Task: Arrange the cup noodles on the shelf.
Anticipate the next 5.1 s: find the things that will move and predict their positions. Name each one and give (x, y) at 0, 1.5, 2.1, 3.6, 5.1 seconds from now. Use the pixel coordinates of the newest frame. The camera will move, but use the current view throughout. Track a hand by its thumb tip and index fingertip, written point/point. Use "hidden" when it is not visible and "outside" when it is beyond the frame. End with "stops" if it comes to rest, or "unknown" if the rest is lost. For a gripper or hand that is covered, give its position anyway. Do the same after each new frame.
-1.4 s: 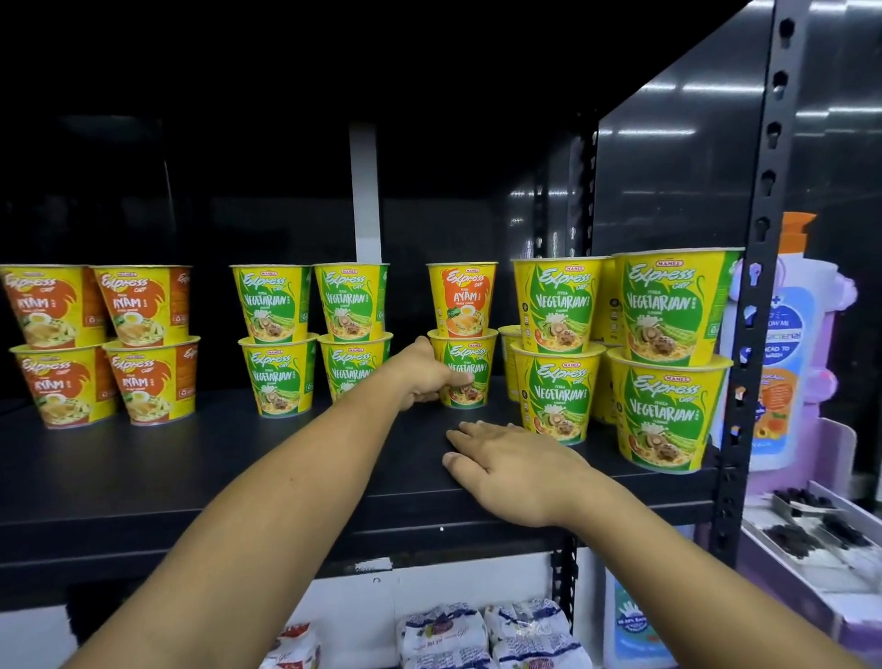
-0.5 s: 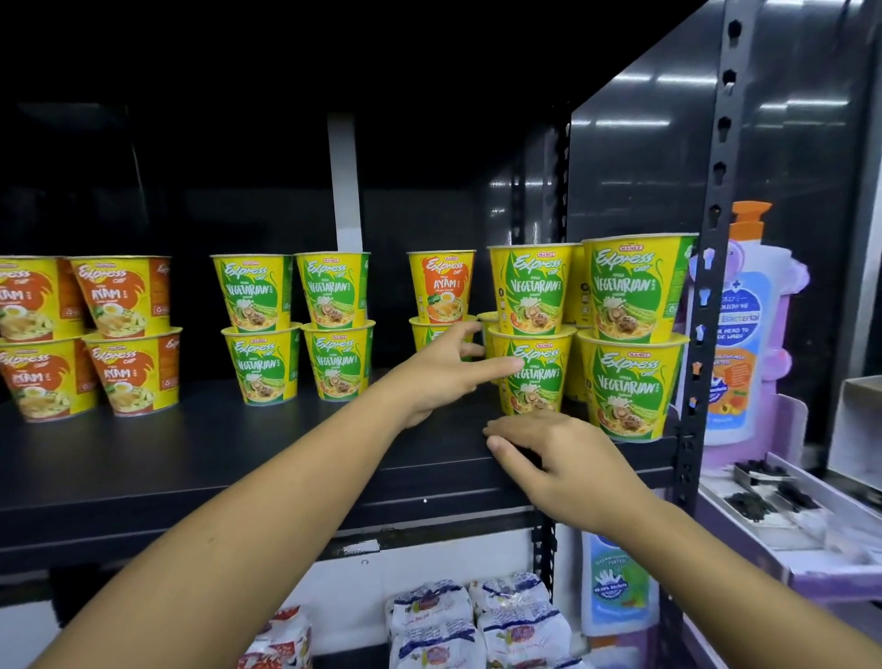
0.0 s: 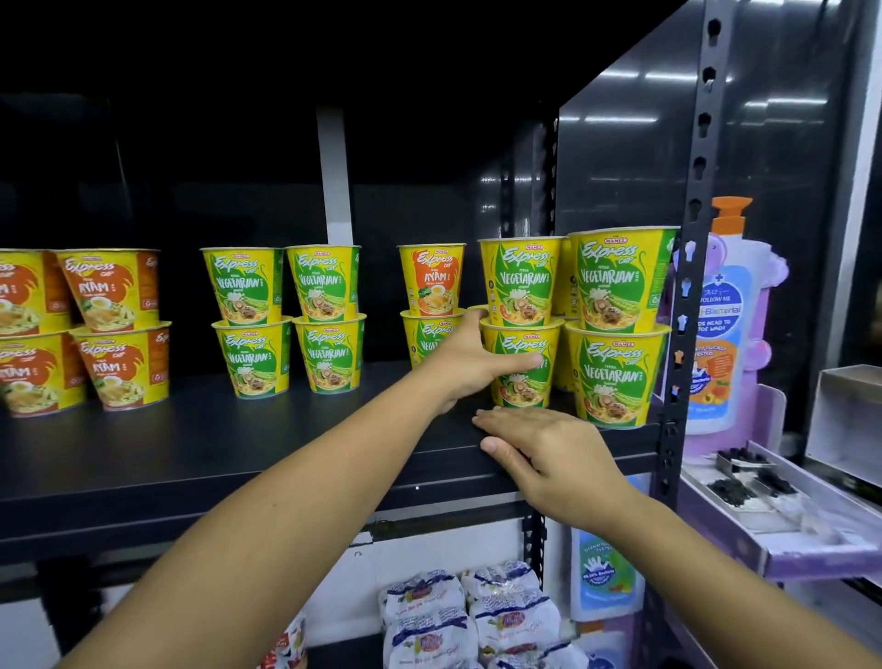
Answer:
yellow-green vegetarian noodle cup: (521, 280) (296, 292) (282, 289) (267, 273) (163, 397)
yellow-green vegetarian noodle cup: (521, 364) (279, 391) (258, 396) (260, 396) (252, 395)
left hand: (548, 361)/(498, 315) (233, 422)/(240, 389) (222, 426)/(231, 413) (267, 276)/(238, 248) (169, 410)/(139, 361)
right hand: (488, 435)/(477, 422) (266, 410)/(299, 354) (244, 424)/(286, 363) (246, 423)/(286, 374) (240, 426)/(286, 370)

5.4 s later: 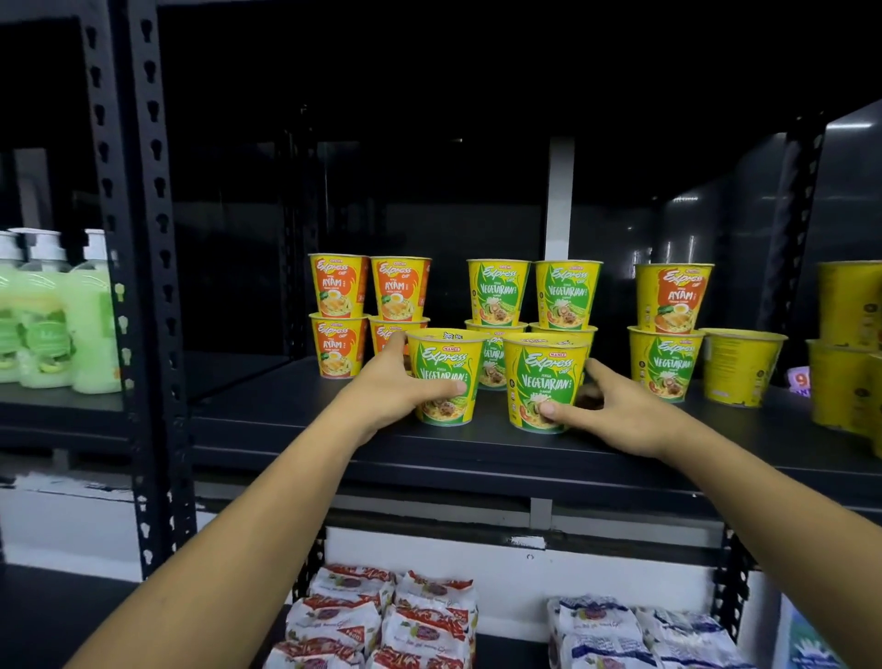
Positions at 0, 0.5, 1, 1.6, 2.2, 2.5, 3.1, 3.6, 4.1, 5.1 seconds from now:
yellow-green vegetarian noodle cup: (445, 375) (352, 369) (317, 360) (311, 357) (309, 357) (305, 353) (305, 353) (305, 353) (305, 353) (321, 358)
yellow-green vegetarian noodle cup: (546, 383) (431, 374) (407, 369) (407, 370) (407, 370) (407, 370) (390, 366) (375, 361) stops
left hand: (467, 387)/(433, 341) (370, 378)/(340, 337) (333, 366)/(303, 336) (327, 364)/(296, 341) (324, 361)/(298, 351) (313, 362)/(310, 376) (348, 403)/(351, 399) (346, 400)/(349, 397) (346, 402)/(349, 399) (330, 373)/(280, 350)
right hand: (541, 407)/(551, 365) (428, 394)/(449, 360) (403, 397)/(426, 369) (406, 393)/(426, 369) (405, 394)/(426, 371) (404, 394)/(429, 371) (393, 387)/(415, 364) (377, 381)/(393, 369) stops

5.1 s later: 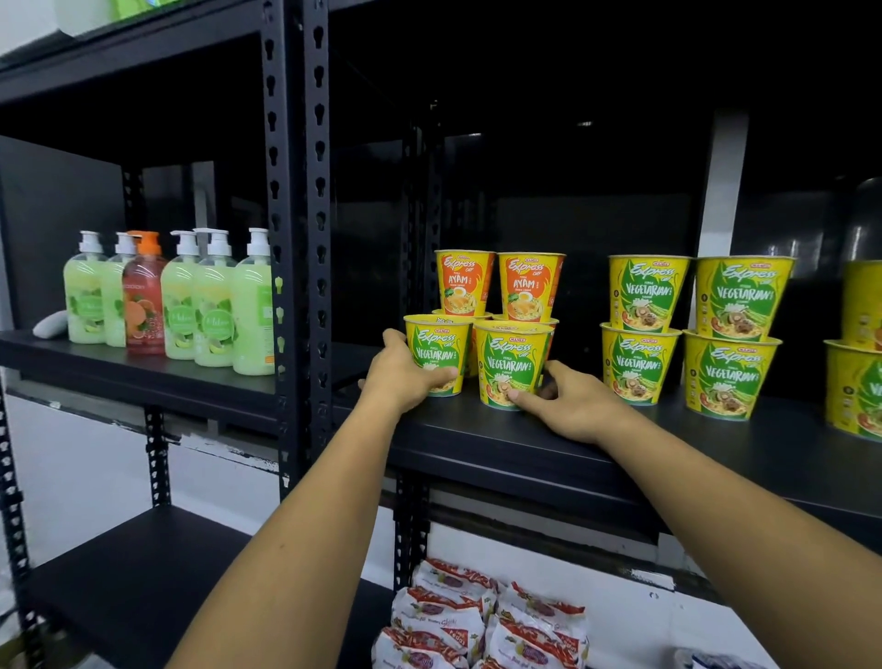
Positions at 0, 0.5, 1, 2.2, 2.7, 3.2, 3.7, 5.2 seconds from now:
yellow-green vegetarian noodle cup: hidden hidden hidden outside outside outside outside (855, 307)
yellow-green vegetarian noodle cup: hidden hidden hidden outside outside outside outside (841, 421)
left hand: (458, 372)/(410, 346) (447, 370)/(414, 344) (451, 374)/(441, 394) (812, 476)/(802, 459) outside outside outside (817, 461)/(783, 446)
right hand: (509, 388)/(525, 370) (508, 386)/(523, 373) (504, 388)/(525, 378) (861, 482)/(834, 456) outside outside outside (861, 421)/outside

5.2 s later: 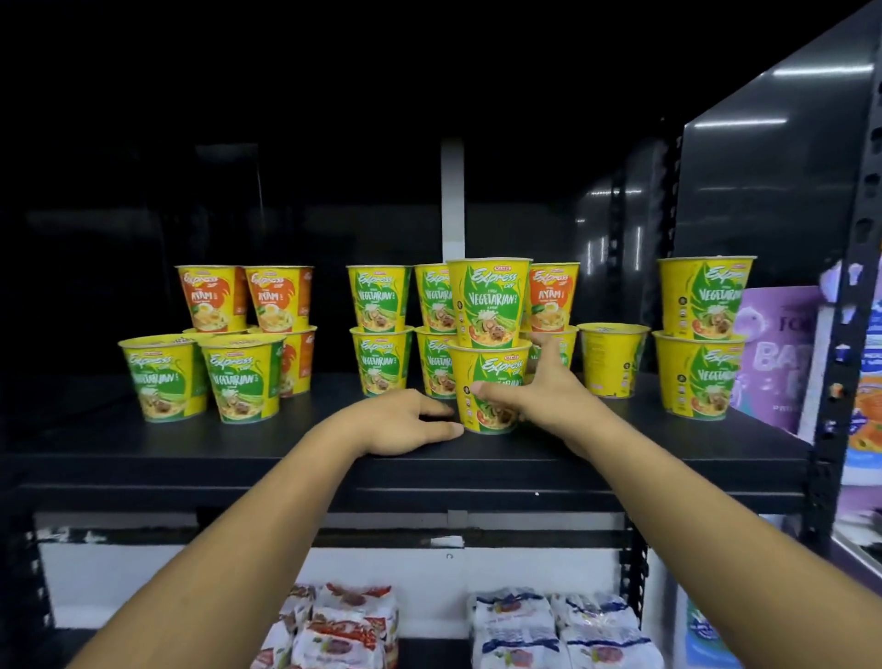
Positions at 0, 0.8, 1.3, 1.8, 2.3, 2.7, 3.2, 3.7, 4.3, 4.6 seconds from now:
yellow-green vegetarian noodle cup: (489, 302) (487, 301) (488, 300) (486, 302) (416, 282) (394, 369) (396, 384) (365, 379) stops
yellow-green vegetarian noodle cup: (489, 389) (486, 390) (489, 391) (488, 392) (485, 386) (486, 386) (484, 385) (463, 385) stops
left hand: (462, 423)/(460, 414) (471, 432)/(471, 419) (492, 344)/(463, 298) (507, 308)/(468, 274) (431, 291)/(385, 254) (408, 377)/(368, 329) (412, 396)/(380, 347) (381, 389)/(350, 351) (376, 389)/(346, 351) (366, 399)/(328, 379)
right hand: (474, 389)/(517, 336) (466, 409)/(497, 358) (466, 410)/(499, 355) (466, 407)/(500, 354) (467, 408)/(501, 356) (467, 408)/(502, 359) (475, 412)/(488, 372) (455, 408)/(471, 372) (455, 406)/(471, 371) (458, 415)/(476, 373)

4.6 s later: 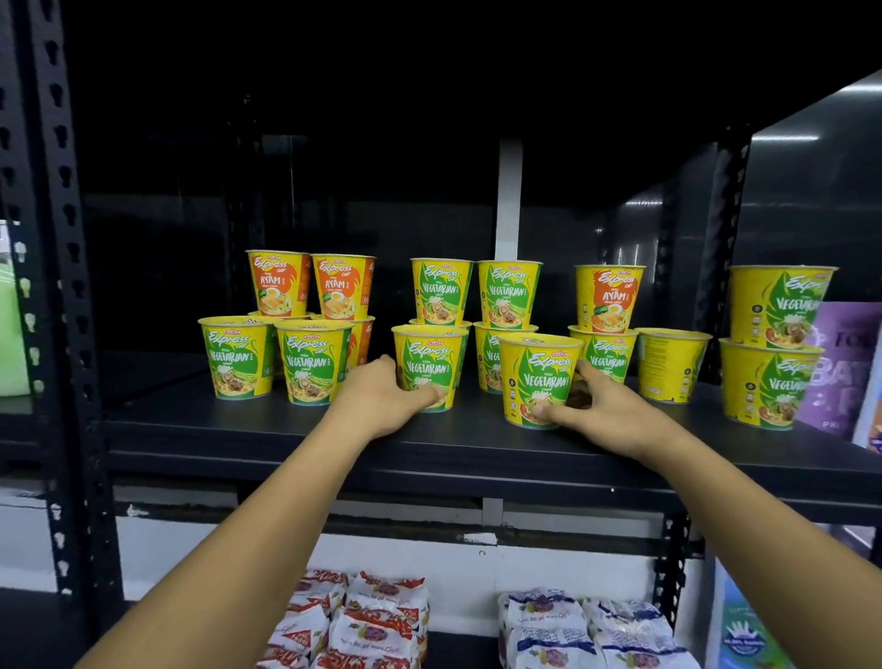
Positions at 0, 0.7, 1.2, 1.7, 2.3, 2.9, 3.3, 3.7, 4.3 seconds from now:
yellow-green vegetarian noodle cup: (537, 381) (510, 374) stops
left hand: (440, 388)/(396, 367) (434, 401)/(412, 376) (434, 394)/(409, 370) (432, 393)/(407, 373) (431, 396)/(398, 396) (469, 421)/(461, 423) (586, 437)/(584, 435) (698, 439)/(680, 417) (705, 412)/(687, 398)
right hand: (533, 408)/(546, 369) (501, 397)/(525, 374) (502, 401)/(518, 376) (500, 401)/(517, 376) (501, 404)/(522, 391) (507, 407)/(539, 423) (607, 430)/(602, 426) (735, 439)/(727, 433) (761, 439)/(757, 446)

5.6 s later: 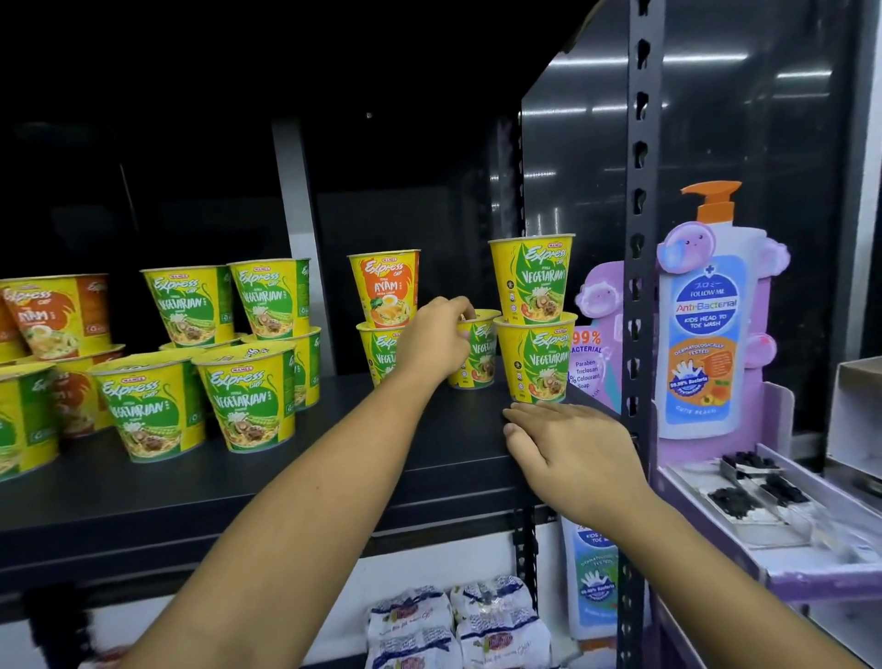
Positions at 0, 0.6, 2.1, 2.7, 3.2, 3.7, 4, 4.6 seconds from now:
yellow-green vegetarian noodle cup: (474, 349) (473, 349) (440, 349) stops
yellow-green vegetarian noodle cup: (532, 279) (532, 279) (532, 279) (533, 278) (522, 280) (472, 287) (467, 288) (425, 263)
yellow-green vegetarian noodle cup: (536, 360) (536, 360) (536, 360) (537, 360) (525, 367) (477, 381) stops
left hand: (462, 330)/(469, 315) (473, 331)/(465, 313) (457, 420)/(463, 401) (454, 419)/(461, 407) (458, 419)/(458, 409) (395, 342)/(401, 333) (462, 285)/(410, 249) (451, 269)/(385, 226)
right hand: (517, 424)/(518, 433) (517, 425)/(514, 427) (517, 419)/(525, 390) (505, 360)/(569, 322) (492, 374)/(535, 333) (472, 396)/(481, 350) stops

